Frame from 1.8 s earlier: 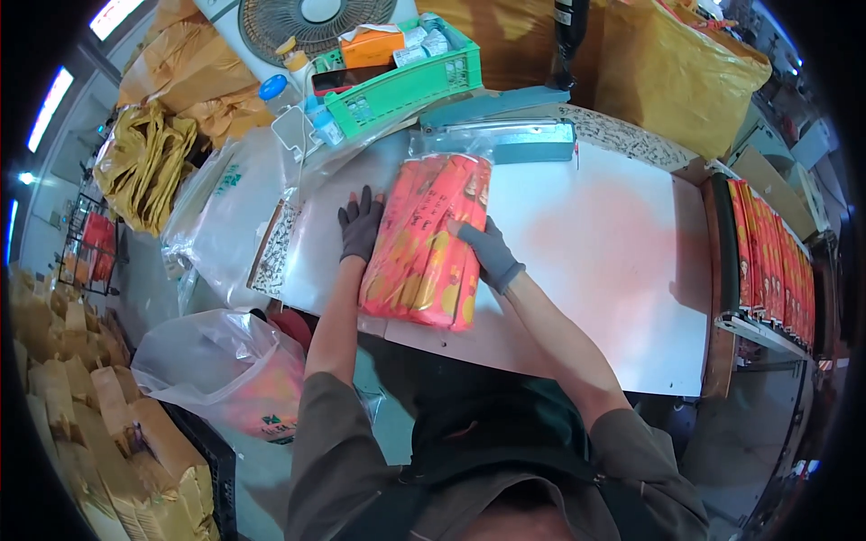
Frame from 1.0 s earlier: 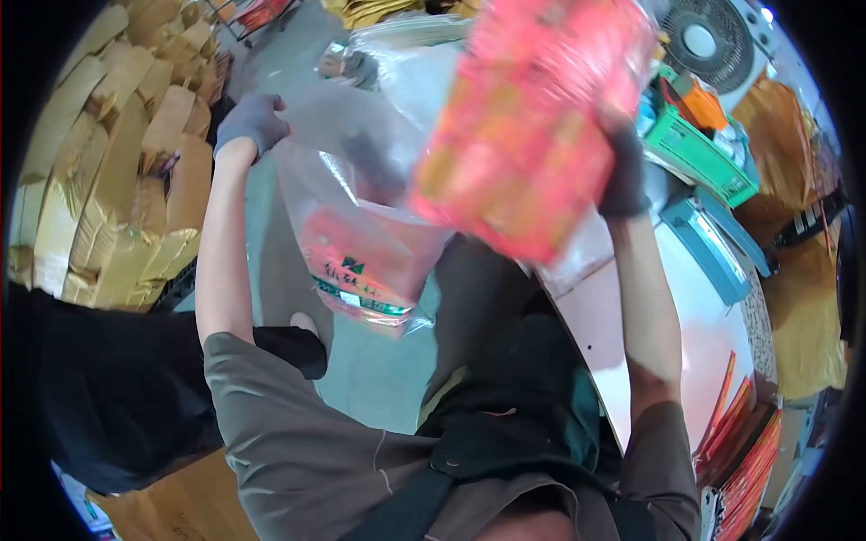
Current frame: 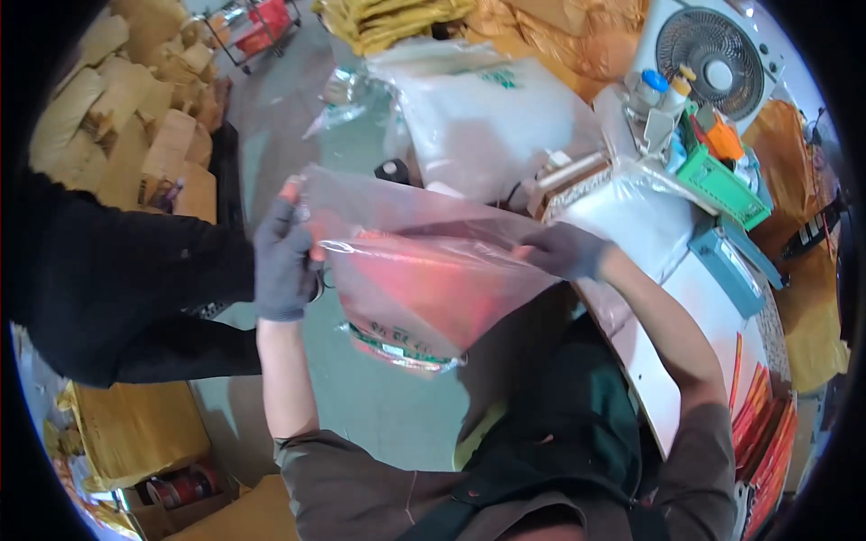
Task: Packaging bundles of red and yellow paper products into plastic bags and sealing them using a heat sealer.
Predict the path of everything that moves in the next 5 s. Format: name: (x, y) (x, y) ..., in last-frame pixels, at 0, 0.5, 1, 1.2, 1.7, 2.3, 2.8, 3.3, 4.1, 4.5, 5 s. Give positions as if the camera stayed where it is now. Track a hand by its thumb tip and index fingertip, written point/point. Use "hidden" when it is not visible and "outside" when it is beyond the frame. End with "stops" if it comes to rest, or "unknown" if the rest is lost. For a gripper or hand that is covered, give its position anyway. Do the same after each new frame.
large translucent plastic sack with green print: (413, 268) (411, 243) stops
bundle of red and yellow paper products: (760, 440) (768, 451) (755, 462) (751, 449) (749, 423) (677, 449) (726, 427) (701, 455) (675, 443) stops
left hand: (318, 219)/(307, 174) (684, 339)/(699, 286) (722, 387)/(734, 365) (729, 398)/(741, 375) (746, 388)/(750, 359) (684, 442)/(683, 427) (670, 415)/(681, 389) (715, 466)/(731, 412) (574, 243)/(571, 236) (585, 238)/(582, 233) (589, 234)/(589, 232)
right hand: (528, 253)/(519, 237) (770, 414)/(768, 406) unknown

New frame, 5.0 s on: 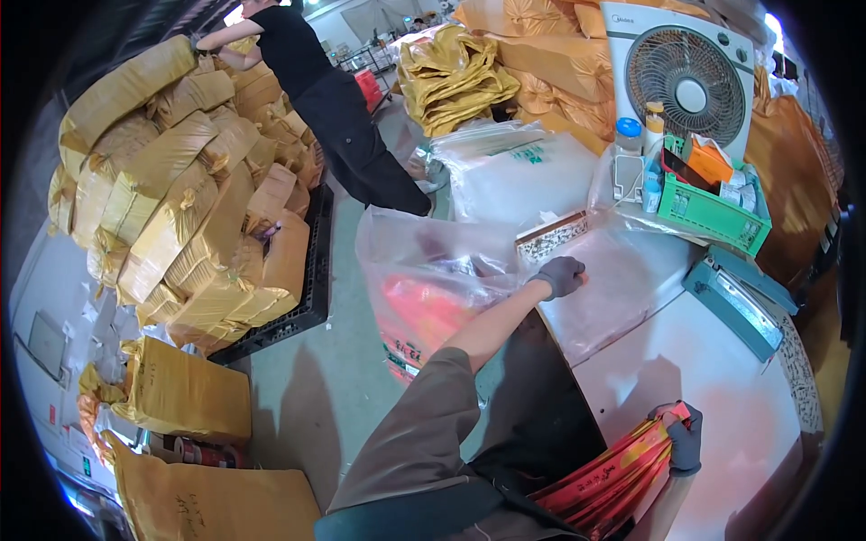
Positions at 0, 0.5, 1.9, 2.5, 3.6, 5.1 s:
bundle of red and yellow paper products: (616, 476) (612, 476) (617, 474) (614, 475) (601, 501) (693, 422)
clear plastic bag: (620, 284) (620, 285) (617, 285) (617, 293) (661, 385) (701, 403)
left hand: (575, 280)/(577, 280) (580, 282)/(580, 282) (604, 275)/(599, 280) (601, 286)/(605, 288) (664, 461)/(666, 454) (716, 398)/(742, 367)
right hand: (663, 417)/(656, 417) (664, 416)/(657, 417) (665, 416)/(658, 416) (667, 416)/(660, 419) (675, 436)/(683, 412) (728, 399)/(745, 382)

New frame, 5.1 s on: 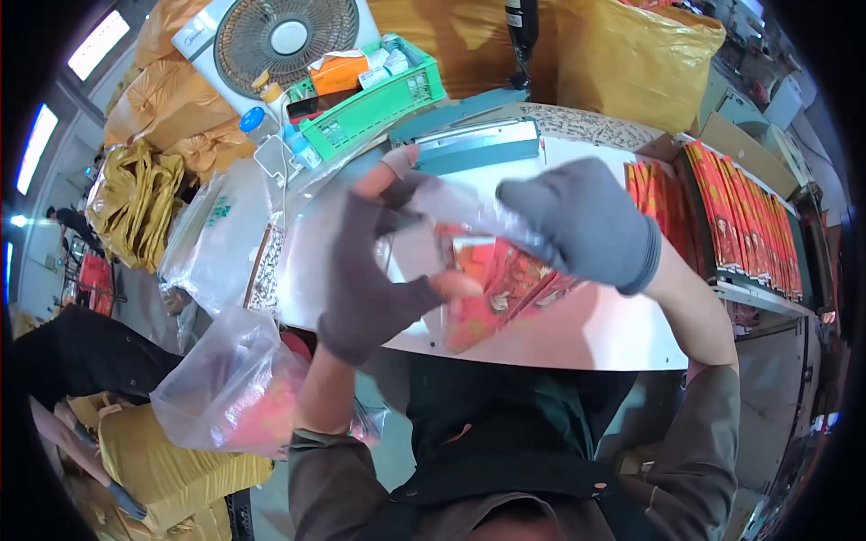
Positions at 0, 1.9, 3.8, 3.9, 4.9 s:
bundle of red and yellow paper products: (503, 287) (444, 242) stops
clear plastic bag: (494, 264) (445, 236) stops
bundle of red and yellow paper products: (717, 216) (717, 216) (592, 250) (597, 261) (499, 381)
left hand: (478, 270)/(468, 223) (570, 223)/(559, 201) (586, 328)/(556, 217) (585, 335)/(554, 225) (308, 282)/(305, 279)
right hand: (506, 244)/(511, 211) (768, 231)/(766, 223) (600, 329)/(653, 185) (595, 335)/(655, 192) (480, 304)/(474, 305)

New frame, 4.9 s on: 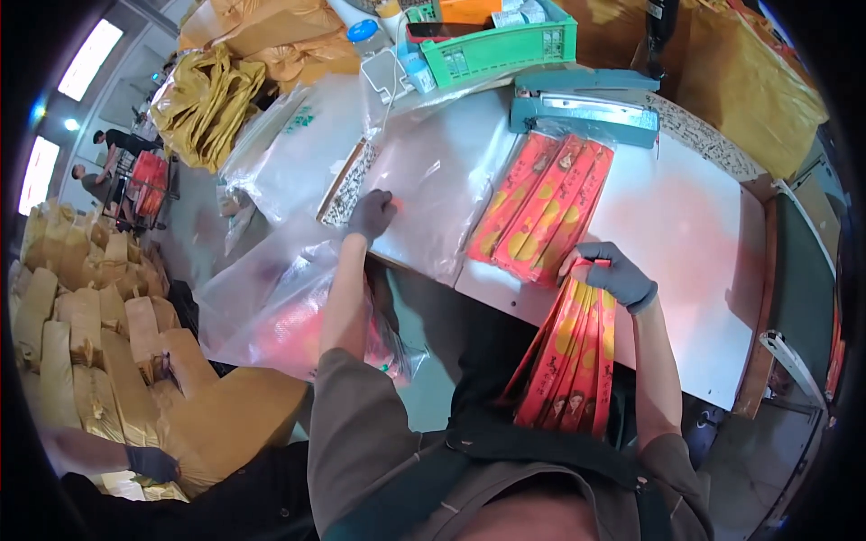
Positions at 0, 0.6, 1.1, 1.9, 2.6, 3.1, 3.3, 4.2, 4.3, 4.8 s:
bundle of red and yellow paper products: (571, 358) (575, 362) (566, 365) (590, 382) (577, 347) (585, 355) (580, 352) (696, 295) (692, 298) (622, 227)
clear plastic bag: (433, 189) (429, 187) (456, 205) (541, 242) (560, 271) (597, 312) (582, 327) (680, 258) (671, 264) (613, 220)
left hand: (389, 207)/(386, 203) (393, 219)/(384, 216) (529, 251)/(529, 247) (605, 327)/(603, 319) (555, 341)/(536, 344) (544, 399)/(542, 388) (523, 408)/(518, 398) (660, 210)/(667, 172) (666, 234)/(680, 204) (617, 199)/(617, 180)
right hand: (575, 275)/(566, 275) (583, 273)/(574, 275) (574, 275)/(563, 255) (614, 289)/(614, 235) (576, 391)/(584, 352) (583, 389)/(597, 353) (577, 403)/(575, 380) (762, 241)/(780, 217) (697, 272)/(716, 219) (647, 93)/(671, 74)

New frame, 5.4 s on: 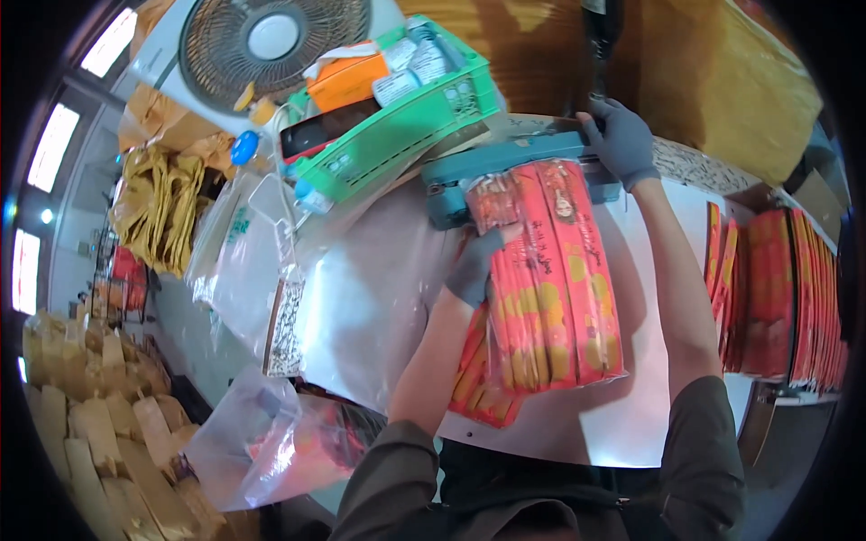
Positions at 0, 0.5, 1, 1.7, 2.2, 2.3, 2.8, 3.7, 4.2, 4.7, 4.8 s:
large translucent plastic sack with green print: (271, 444) (271, 444) (271, 444) (291, 451) (314, 448) (306, 471) hidden hidden (289, 455) stops
bundle of red and yellow paper products: (480, 385) (480, 385) (385, 451) (268, 486) hidden hidden hidden hidden hidden hidden hidden
clear plastic bag: (480, 385) (480, 385) (381, 448) (266, 488) hidden hidden hidden hidden hidden hidden hidden
bundle of red and yellow paper products: (552, 277) (510, 304) (408, 393) (305, 452) hidden hidden hidden hidden hidden hidden hidden
clear plastic bag: (549, 268) (510, 292) (403, 386) (305, 452) hidden hidden hidden hidden hidden hidden hidden
bundle of red and yellow paper products: (778, 298) (778, 298) (778, 298) (778, 298) (778, 298) (778, 298) (755, 292) (703, 304) (658, 324) (657, 416) (654, 420)
left hand: (509, 225)/(522, 208) (484, 259)/(451, 244) (342, 385)/(345, 360) (226, 479)/(205, 459) (184, 461)/(169, 448) (257, 485)/(228, 464) (579, 334)/(587, 309) (666, 259)/(654, 222) (665, 302)/(650, 287) (600, 503)/(610, 438) (601, 505)/(619, 422)
right hand: (580, 115)/(588, 113) (561, 239)/(578, 199) (448, 371)/(418, 353) (320, 461)/(306, 451) (290, 415)/(282, 394) (400, 320)/(391, 298) (815, 321)/(828, 331) (720, 278)/(737, 259) (689, 310)/(685, 291) (595, 496)/(635, 439) (592, 496)/(635, 428)

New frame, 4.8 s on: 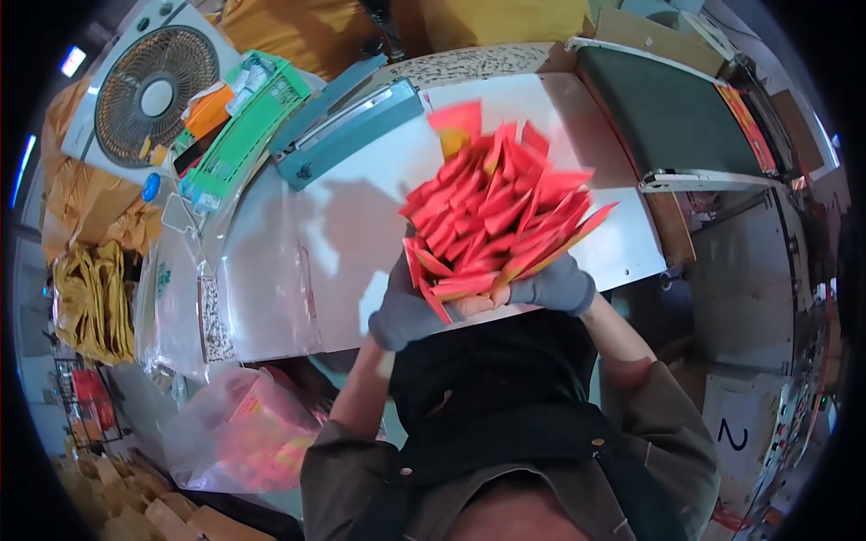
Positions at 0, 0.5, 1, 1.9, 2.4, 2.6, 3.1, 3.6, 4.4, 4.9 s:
bundle of red and yellow paper products: (498, 216) (475, 320) (449, 345) (462, 342) (464, 334) (470, 325) (351, 263) (395, 218) (389, 195) (377, 193)
clear plastic bag: hidden hidden (272, 283) (341, 251) (433, 266) (463, 300) (391, 189) (384, 198) (388, 191) (374, 190)
left hand: (496, 309)/(466, 233) (495, 333)/(458, 232) (255, 311)/(243, 301) (324, 267)/(332, 271) (449, 333)/(424, 339) (467, 397)/(445, 395) (233, 164)/(232, 104) (378, 221)/(279, 124) (352, 179)/(348, 163) (346, 207)/(340, 181)
right hand: (495, 318)/(486, 233) (495, 306)/(469, 232) (413, 284)/(401, 283) (424, 271)/(423, 271) (481, 281)/(462, 266) (516, 356)/(503, 340) (570, 87)/(527, 61) (427, 167)/(404, 142) (366, 70)/(382, 70) (370, 81)/(383, 64)

